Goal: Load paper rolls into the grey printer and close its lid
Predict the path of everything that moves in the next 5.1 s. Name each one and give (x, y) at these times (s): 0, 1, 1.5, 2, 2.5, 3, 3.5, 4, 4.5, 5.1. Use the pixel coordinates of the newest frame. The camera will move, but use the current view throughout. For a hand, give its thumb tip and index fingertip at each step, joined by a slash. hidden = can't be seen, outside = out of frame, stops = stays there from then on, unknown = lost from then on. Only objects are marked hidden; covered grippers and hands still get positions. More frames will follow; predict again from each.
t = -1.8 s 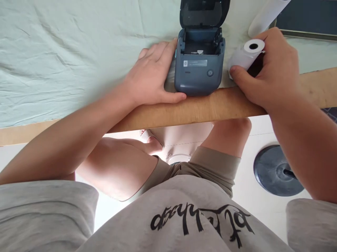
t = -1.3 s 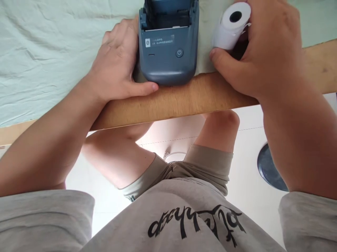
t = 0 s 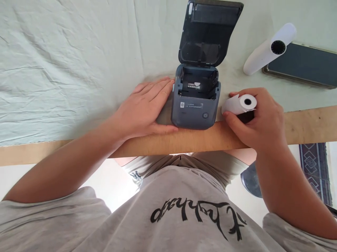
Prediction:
white paper roll with narrow core: (240, 105) (238, 100) stops
white paper roll with wide black core: (266, 54) (266, 54) (265, 54) (245, 57) (242, 64) (243, 62) (244, 59) (289, 42) (251, 63) (187, 100)
left hand: (179, 132)/(178, 82) (180, 136)/(180, 84) (177, 134)/(180, 85) (172, 127)/(186, 98) (177, 131)/(187, 110) (188, 127)/(182, 67) (181, 138)/(191, 94) (180, 135)/(189, 108) (183, 137)/(191, 82) (184, 117)/(186, 72)

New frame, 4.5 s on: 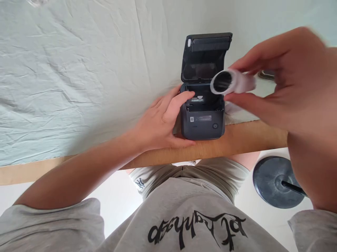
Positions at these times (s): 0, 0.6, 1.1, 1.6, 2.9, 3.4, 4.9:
grey portable printer with hinged lid: (203, 111) (203, 111) (203, 111) (203, 111) (200, 103) (198, 101) (201, 110)
white paper roll with wide black core: (246, 74) (197, 108) (204, 113) (205, 122) (203, 112) (195, 111) (205, 121)
left hand: (190, 144)/(195, 93) (192, 124)/(189, 84) (191, 131)/(187, 86) (190, 133)/(189, 82) (194, 142)/(184, 83) (187, 132)/(183, 92) (190, 132)/(180, 102)

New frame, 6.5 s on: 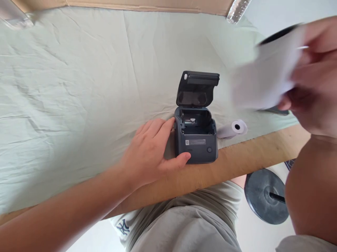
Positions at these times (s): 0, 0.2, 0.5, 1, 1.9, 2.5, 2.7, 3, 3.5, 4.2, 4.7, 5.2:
white paper roll with narrow core: (232, 130) (232, 130) (232, 130) (232, 130) (221, 116) (198, 122) (198, 123) (197, 133) (196, 134) (200, 145) stops
white paper roll with wide black core: hidden (272, 99) (253, 111) (254, 113) stops
left hand: (181, 148)/(176, 123) (181, 148)/(175, 123) (179, 149)/(176, 124) (182, 150)/(174, 122) (183, 150)/(177, 121) (185, 150)/(176, 122) (184, 151)/(177, 117) (185, 168)/(185, 143) (182, 172)/(188, 151) (179, 160)/(191, 128) (178, 160)/(189, 131) (184, 166)/(176, 121)

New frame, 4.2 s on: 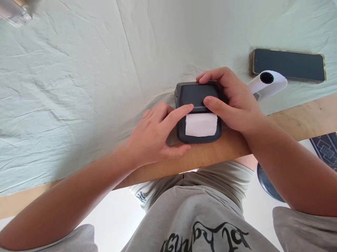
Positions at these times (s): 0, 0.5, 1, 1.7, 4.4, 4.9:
white paper roll with wide black core: (265, 83) (265, 83) (265, 83) (265, 83) (263, 91) (211, 91)
left hand: (183, 142)/(192, 108) (181, 142)/(191, 112) (187, 147)/(177, 102) (185, 143)/(179, 105) (186, 132)/(176, 103) (186, 134)/(176, 101)
right hand: (198, 100)/(192, 86) (195, 106)/(186, 86) (207, 84)/(199, 84) (207, 87)/(196, 84) (241, 94)/(247, 78) (204, 98)/(189, 83)

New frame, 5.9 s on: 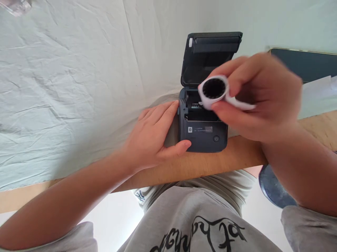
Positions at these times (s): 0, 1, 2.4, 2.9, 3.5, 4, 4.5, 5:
grey portable printer with hinged lid: (203, 120) (203, 120) (203, 120) (202, 120) (203, 119) (203, 119) (193, 104) (194, 106)
white paper roll with wide black core: (217, 92) (210, 101) (202, 114) (201, 121) (207, 128) (207, 128) (196, 111) (198, 111)
left hand: (193, 144)/(181, 104) (191, 142)/(181, 103) (183, 143)/(194, 118) (184, 141)/(194, 129) (187, 145)/(194, 113) (190, 155)/(183, 102) (189, 144)/(172, 92) (181, 138)/(174, 93)
right hand: (207, 103)/(222, 100) (203, 103)/(208, 106) (219, 127)/(219, 135) (229, 84)/(240, 39) (200, 106)/(194, 92) (216, 85)/(205, 92) (212, 106)/(194, 72) (212, 99)/(194, 73)

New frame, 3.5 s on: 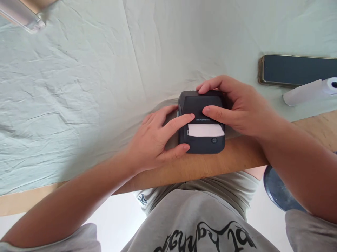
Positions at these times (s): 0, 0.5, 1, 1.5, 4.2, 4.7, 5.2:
grey portable printer with hinged lid: (202, 122) (202, 122) (192, 108) (193, 110) (194, 112) stops
white paper roll with narrow core: (312, 92) (312, 92) (312, 92) (312, 92) (318, 90) (294, 92) (229, 98)
white paper roll with wide black core: (205, 130) (205, 130) (195, 115) (197, 115) (246, 89) stops
left hand: (187, 147)/(193, 117) (191, 158)/(182, 106) (190, 146)/(172, 98) (182, 140)/(174, 99) (183, 137)/(175, 98) (183, 139)/(179, 97) (181, 140)/(186, 109)
right hand: (198, 110)/(192, 97) (212, 90)/(203, 96) (208, 110)/(192, 78) (207, 104)/(192, 80) (284, 100)/(323, 73) unknown

